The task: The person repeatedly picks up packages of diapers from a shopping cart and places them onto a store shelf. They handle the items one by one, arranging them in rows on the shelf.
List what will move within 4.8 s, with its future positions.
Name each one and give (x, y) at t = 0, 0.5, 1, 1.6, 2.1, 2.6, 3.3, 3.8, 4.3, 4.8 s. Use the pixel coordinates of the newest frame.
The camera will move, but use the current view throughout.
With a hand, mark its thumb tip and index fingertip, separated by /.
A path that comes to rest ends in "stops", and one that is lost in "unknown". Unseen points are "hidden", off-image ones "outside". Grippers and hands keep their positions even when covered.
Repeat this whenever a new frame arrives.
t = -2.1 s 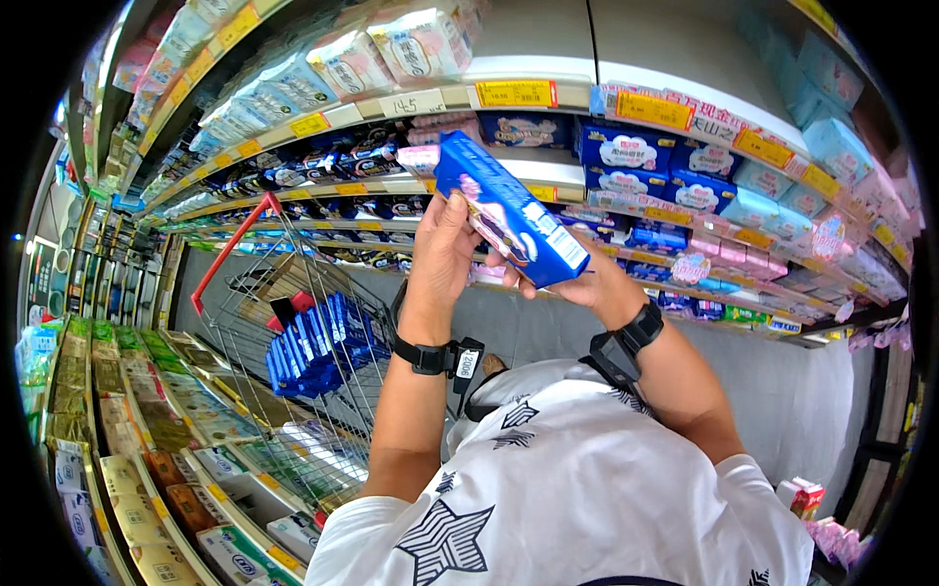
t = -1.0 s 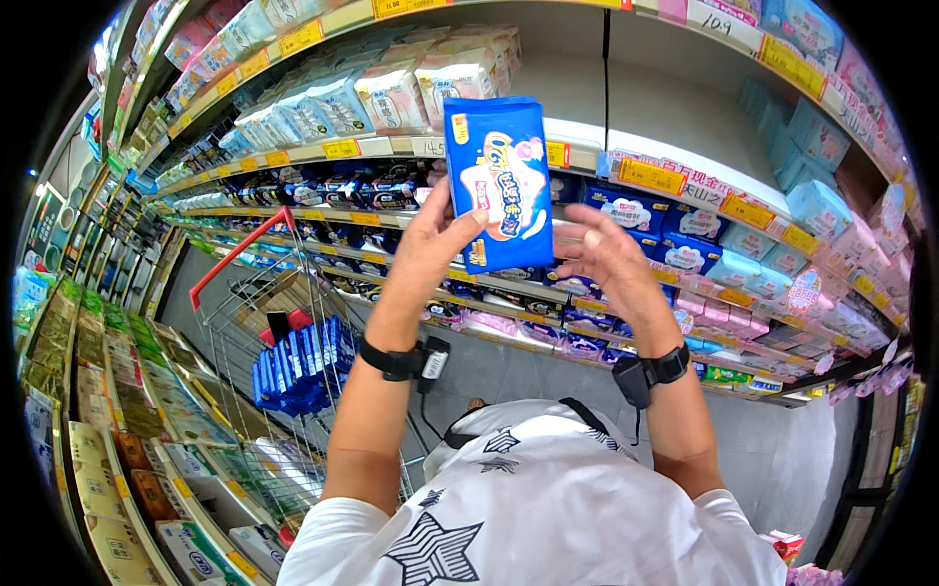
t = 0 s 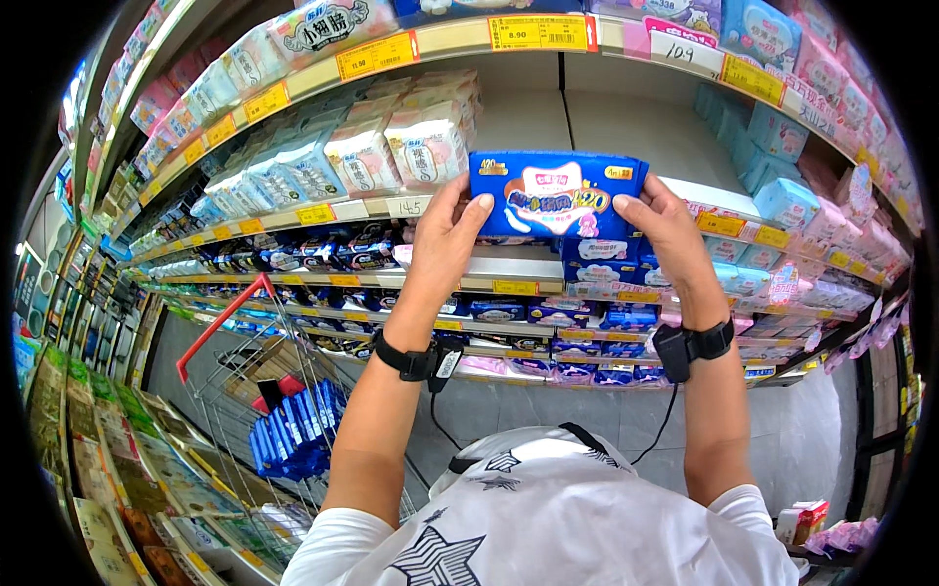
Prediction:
blue sanitary pad package: (556, 195) (547, 129) (517, 139) (540, 125) (538, 129) (524, 137) stops
left hand: (491, 198)/(484, 173) (477, 206)/(462, 184) (483, 248)/(472, 227) (498, 281)/(480, 262) (496, 296)/(479, 276) (538, 361)/(541, 350) (560, 376)/(562, 370) (565, 379)/(566, 370) (566, 379)/(567, 373) (576, 384)/(575, 375)
right hand: (620, 194)/(612, 174) (594, 131)/(596, 122) (570, 141)/(575, 121) (584, 136)/(596, 140) (591, 132)/(604, 131) (505, 349)/(502, 334) (520, 357)/(517, 353) (514, 363)/(512, 360) (521, 364)/(519, 361) (523, 364)/(523, 363)

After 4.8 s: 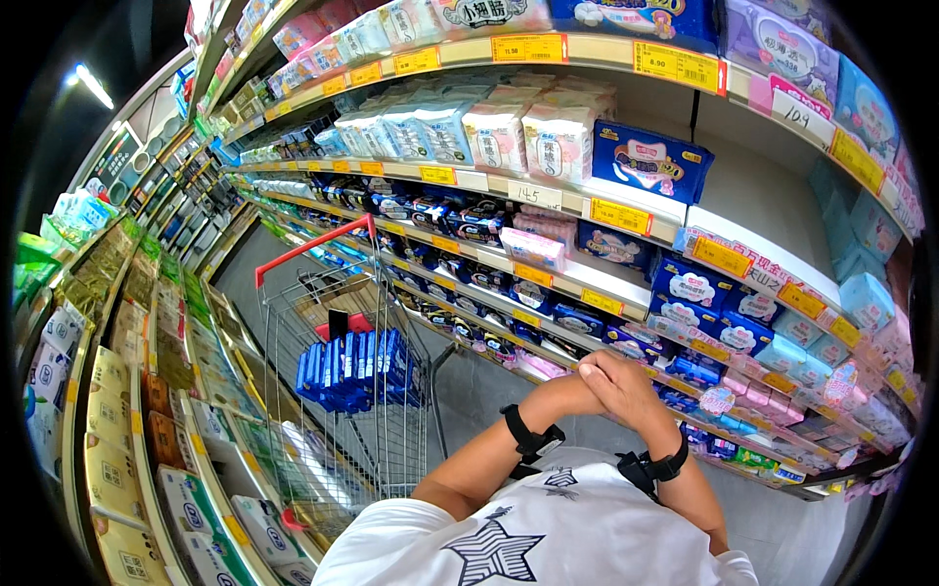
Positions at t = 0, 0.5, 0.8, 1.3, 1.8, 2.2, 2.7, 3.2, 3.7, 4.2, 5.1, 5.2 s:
blue sanitary pad package: (650, 161) (650, 161) (650, 161) (646, 161) (646, 177) (636, 160) (623, 159) (623, 158) (643, 135) (629, 125) (634, 125) (634, 137)
left hand: (625, 409)/(627, 401) (621, 391)/(623, 379) (609, 379)/(609, 364) (556, 346)/(559, 335) (550, 345)/(557, 335) (546, 344)/(553, 335) (533, 339)/(539, 332) (517, 330)/(525, 326) (510, 328)/(518, 327) (505, 328)/(514, 327) (510, 332)/(518, 330) (513, 332)/(519, 331)
right hand: (586, 370)/(585, 369) (596, 345)/(595, 332) (657, 213)/(659, 184) (648, 141)/(667, 170) (652, 136)/(670, 137) (628, 120)/(646, 130) (611, 113)/(617, 146) (616, 123)/(627, 156) (641, 108)/(656, 119) (608, 106)/(620, 105) (619, 108)/(634, 111) (629, 112)/(645, 127)

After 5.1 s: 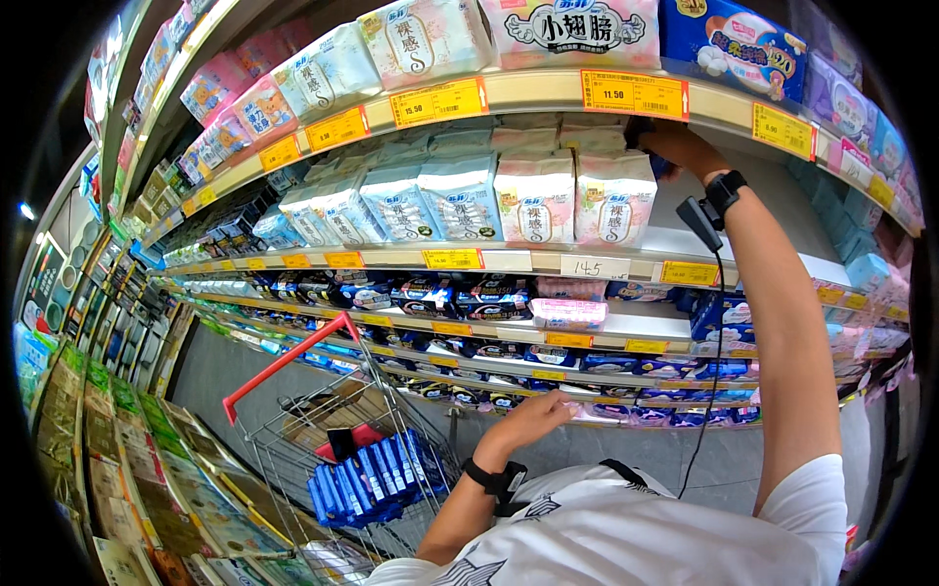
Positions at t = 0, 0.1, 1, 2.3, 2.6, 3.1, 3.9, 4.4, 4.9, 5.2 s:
blue sanitary pad package: (653, 155) (659, 170) (642, 192) (650, 154) (641, 147) (641, 136) (645, 200) (642, 211) (637, 180) (633, 177)
left hand: (572, 411)/(572, 403) (577, 411)/(574, 404) (581, 413)/(582, 404) (570, 416)/(566, 410) (582, 409)/(576, 408) (590, 411)/(583, 407) (575, 421)/(569, 413) (579, 424)/(574, 417) (572, 428)/(565, 424) (565, 429)/(560, 427)
right hand: (639, 139)/(647, 138) (653, 144)/(665, 156) (625, 158)/(636, 176) (628, 144)/(635, 154) (630, 140)/(633, 145) (638, 137)/(632, 132) (642, 167)/(651, 179) (642, 177)/(639, 168) (635, 144)/(633, 142) (631, 143)/(629, 139)

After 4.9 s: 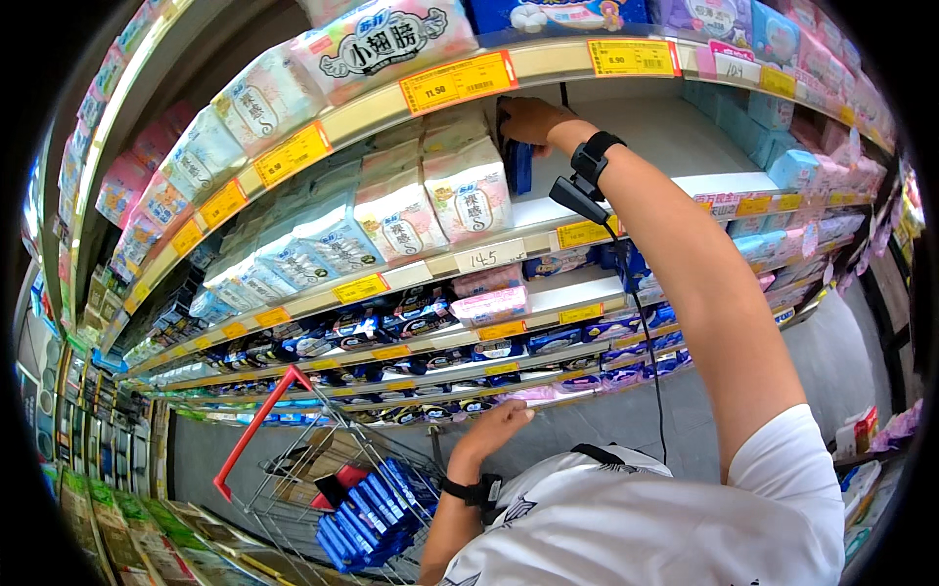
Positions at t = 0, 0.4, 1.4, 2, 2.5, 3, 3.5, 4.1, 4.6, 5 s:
blue sanitary pad package: (518, 158) (513, 157) (546, 173) (581, 142) (567, 162) (582, 171) (569, 176) stops
left hand: (531, 413)/(525, 412) (525, 416)/(522, 416) (540, 406)/(534, 400) (525, 412)/(518, 409) (516, 405)/(508, 395) (544, 273)/(540, 261) (584, 295)/(573, 286) (596, 320)/(585, 312) (616, 355)/(603, 345) (627, 359)/(612, 353)
right hand: (506, 124)/(506, 124) (502, 125)/(501, 122) (544, 132)/(566, 145) (596, 134)/(604, 123) (611, 146)/(607, 115) (619, 146)/(612, 131) (610, 158)/(603, 139) (613, 165)/(611, 136) (673, 266)/(682, 216) (714, 259)/(709, 232)

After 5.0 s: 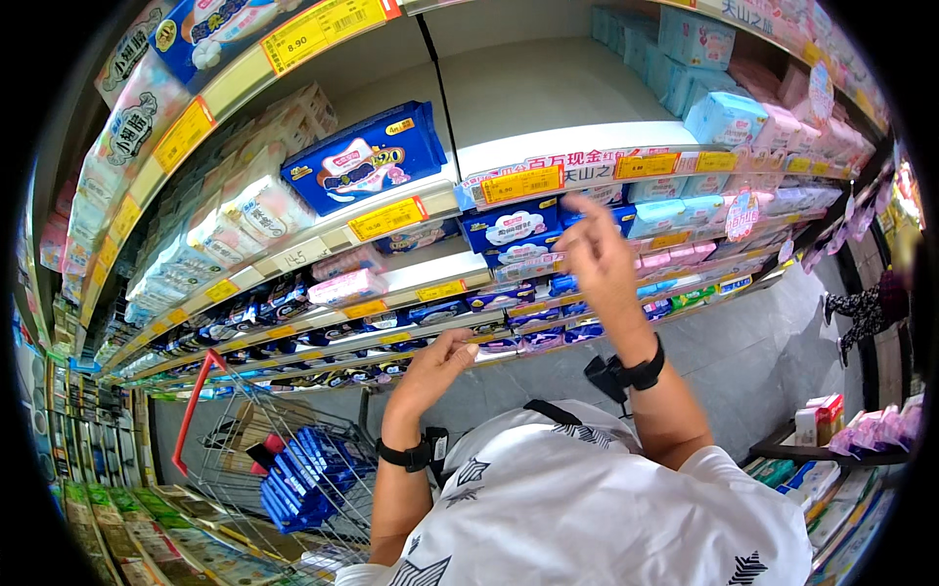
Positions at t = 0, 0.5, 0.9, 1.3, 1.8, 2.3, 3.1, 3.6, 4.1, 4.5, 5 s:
blue sanitary pad package: hidden hidden hidden hidden hidden (312, 454) (312, 454) (308, 453) (264, 464) (282, 432) (300, 388)
left hand: (473, 348)/(469, 337) (478, 358)/(472, 348) (474, 357)/(471, 347) (475, 355)/(471, 346) (432, 370)/(428, 360) (255, 467)/(260, 465) (341, 457)/(336, 461) (341, 456)/(332, 461) (251, 484)/(252, 481) (252, 447)/(256, 438) (265, 413)/(263, 384)
right hand: (575, 238)/(569, 204) (574, 172)/(591, 140) (580, 168)/(588, 143) (582, 167)/(587, 143) (423, 314)/(436, 315) (350, 408)/(343, 405) (345, 418)/(342, 415) (348, 419)/(347, 417) (341, 415)/(339, 414) (312, 391)/(317, 393) (348, 364)/(343, 370)

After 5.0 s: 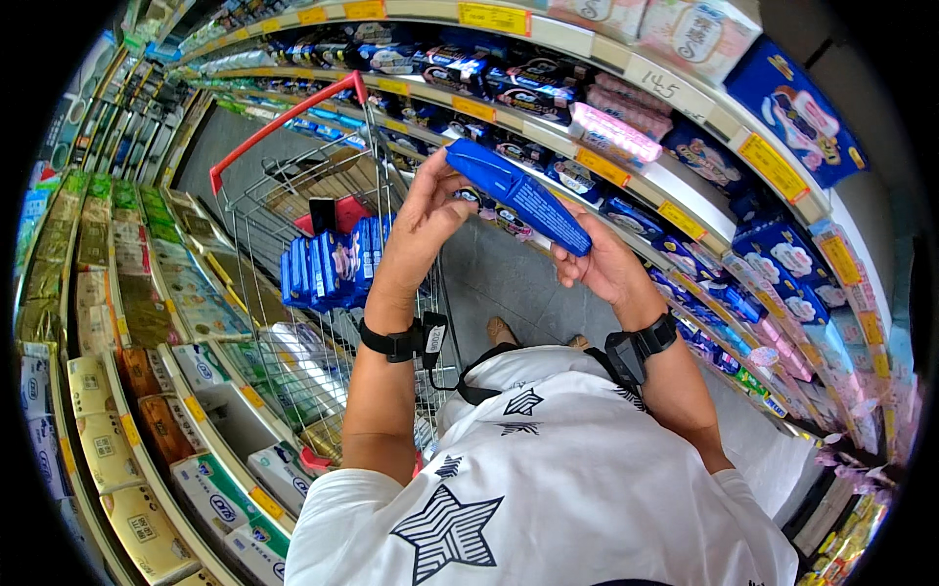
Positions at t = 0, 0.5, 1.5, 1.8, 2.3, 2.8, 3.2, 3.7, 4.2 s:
blue sanitary pad package: (518, 196) (580, 209) (670, 237) (680, 235) (683, 223) (684, 222) (702, 244) (772, 212) (788, 190)
left hand: (456, 195)/(462, 154) (514, 189)/(510, 180) (614, 209)/(600, 188) (627, 206)/(613, 185) (635, 186)/(627, 180) (688, 239)/(665, 198) (682, 270)/(674, 207) (728, 200)/(709, 135) (740, 150)/(725, 119)
right hand: (576, 211)/(545, 206) (652, 224)/(633, 252) (729, 250)/(707, 270) (734, 252)/(715, 264) (720, 264)/(697, 250) (696, 288)/(668, 259) (749, 251)/(735, 214) (812, 239)/(800, 202) (819, 240)/(813, 223)

